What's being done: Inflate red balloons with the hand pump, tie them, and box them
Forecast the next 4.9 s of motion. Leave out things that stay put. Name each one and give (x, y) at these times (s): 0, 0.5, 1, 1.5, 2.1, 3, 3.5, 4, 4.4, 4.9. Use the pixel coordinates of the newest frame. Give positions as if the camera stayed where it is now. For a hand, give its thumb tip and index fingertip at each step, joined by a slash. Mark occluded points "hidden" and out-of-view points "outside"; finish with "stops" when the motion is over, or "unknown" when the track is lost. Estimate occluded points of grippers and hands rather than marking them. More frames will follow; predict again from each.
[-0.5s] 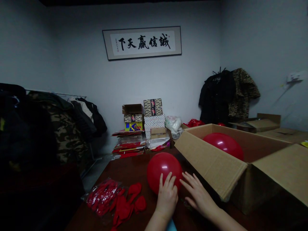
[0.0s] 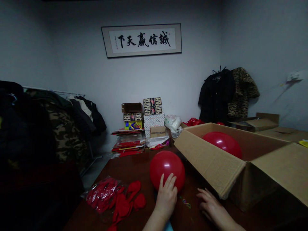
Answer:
inflated red balloon: (167, 172) (171, 172) (168, 173) (168, 173) (169, 174) (163, 175) (163, 176) (164, 176) (170, 178) (162, 179)
blue hand pump: (168, 227) (167, 225) (165, 225) (166, 225) (166, 226) (161, 220) (160, 219) (159, 217) (157, 216) (156, 215)
left hand: (177, 192)/(177, 192) (174, 191)/(173, 191) (171, 190)/(171, 190) (170, 191)/(171, 191) (170, 192)/(170, 192) (164, 186)/(167, 186) (166, 185)/(168, 185) (164, 183)/(168, 182) (160, 183)/(164, 184) (157, 186)/(162, 185)
right hand: (202, 208)/(200, 210) (204, 205)/(196, 198) (199, 202)/(194, 196) unknown

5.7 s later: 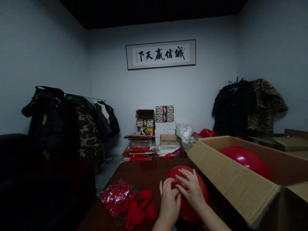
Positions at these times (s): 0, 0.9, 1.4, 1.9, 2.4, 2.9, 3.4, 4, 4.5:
inflated red balloon: (187, 192) (180, 192) (172, 183) (172, 196) (170, 198) (166, 199) (166, 196) (169, 200) (163, 197)
blue hand pump: (174, 229) outside stops
left hand: (176, 195)/(181, 196) (169, 192)/(171, 195) (160, 193)/(162, 188) (162, 200)/(169, 194) (162, 197)/(166, 196) (162, 201)/(165, 198) (159, 199)/(165, 195) (162, 200)/(168, 199) (159, 205)/(164, 199)
right hand: (179, 187)/(175, 178) (169, 193)/(168, 192) (168, 190)/(166, 189) (166, 193)/(165, 193) (165, 196)/(164, 195) (163, 199)/(162, 198) (165, 197)/(163, 196) (164, 197)/(160, 196) (164, 198)/(163, 196)

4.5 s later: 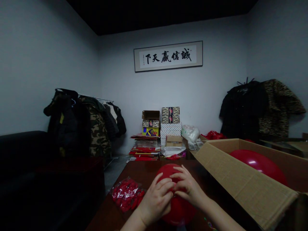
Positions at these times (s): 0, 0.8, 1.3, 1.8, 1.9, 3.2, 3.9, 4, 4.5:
inflated red balloon: (174, 194) (166, 194) (172, 188) (168, 195) (168, 195) (171, 195) (163, 203) stops
small rubber band: hidden hidden (171, 192) hidden hidden hidden (175, 187) (174, 188) (173, 185)
left hand: (171, 201)/(176, 196) (174, 204)/(178, 204) (164, 189)/(168, 196) (163, 186)/(167, 181) (163, 187)/(166, 182) (166, 192)/(172, 189) (166, 195)/(172, 195) stops
right hand: (175, 195)/(174, 193) (176, 194)/(173, 192) (177, 194)/(173, 192) (175, 197)/(171, 194) (175, 196)/(171, 194) (171, 192)/(169, 192) (180, 182)/(180, 183) (180, 182)/(179, 181) (178, 175)/(174, 178)

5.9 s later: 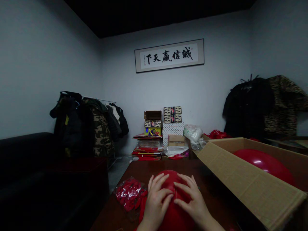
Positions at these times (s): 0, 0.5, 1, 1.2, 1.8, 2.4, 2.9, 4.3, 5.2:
inflated red balloon: (170, 200) (171, 199) (171, 201) (169, 203) (171, 195) (177, 191) (178, 193) (175, 195) (189, 165)
left hand: (169, 195)/(173, 194) (170, 195)/(173, 195) (172, 195)/(175, 195) (172, 196)/(176, 196) (170, 195)/(172, 195) (167, 192)/(172, 192) (167, 192)/(172, 192) (172, 195)/(174, 193) (177, 191)/(182, 191)
right hand: (176, 201)/(174, 185) (176, 202)/(173, 185) (175, 199)/(172, 190) (174, 198)/(172, 191) (176, 195)/(173, 192) (177, 194)/(173, 190) (175, 195)/(172, 191) (178, 198)/(173, 191) (188, 189)/(182, 182)

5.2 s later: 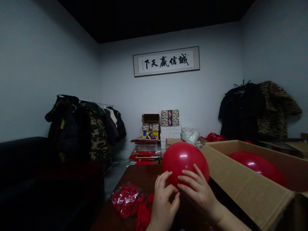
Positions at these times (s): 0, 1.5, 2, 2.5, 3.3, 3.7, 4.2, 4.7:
inflated red balloon: (185, 168) (263, 154) (267, 160) (278, 162) (275, 172) stops
left hand: (174, 194)/(179, 194) (287, 178)/(290, 177) (294, 188)/(294, 185) (272, 186)/(272, 182) (249, 189)/(250, 183) (219, 203)/(221, 195) (167, 228)/(170, 221) (156, 222)/(160, 220)
right hand: (185, 192)/(178, 186) (290, 172)/(282, 151) outside/(294, 162) (300, 176)/(290, 162) (265, 186)/(254, 169) (230, 201)/(219, 182) outside/(181, 216) outside/(181, 224)

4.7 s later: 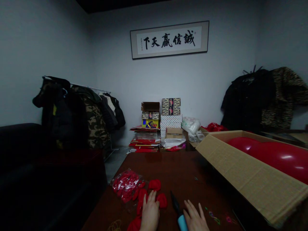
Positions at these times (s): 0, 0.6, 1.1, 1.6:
uninflated red balloon: (161, 201) (169, 202) (165, 212) (162, 213)
left hand: (156, 208)/(160, 206) (167, 191)/(170, 191) (163, 190)/(163, 192) (167, 211)/(172, 215)
right hand: (179, 229)/(182, 210) (177, 206)/(173, 190) (170, 193)/(168, 192) (171, 222)/(167, 218)

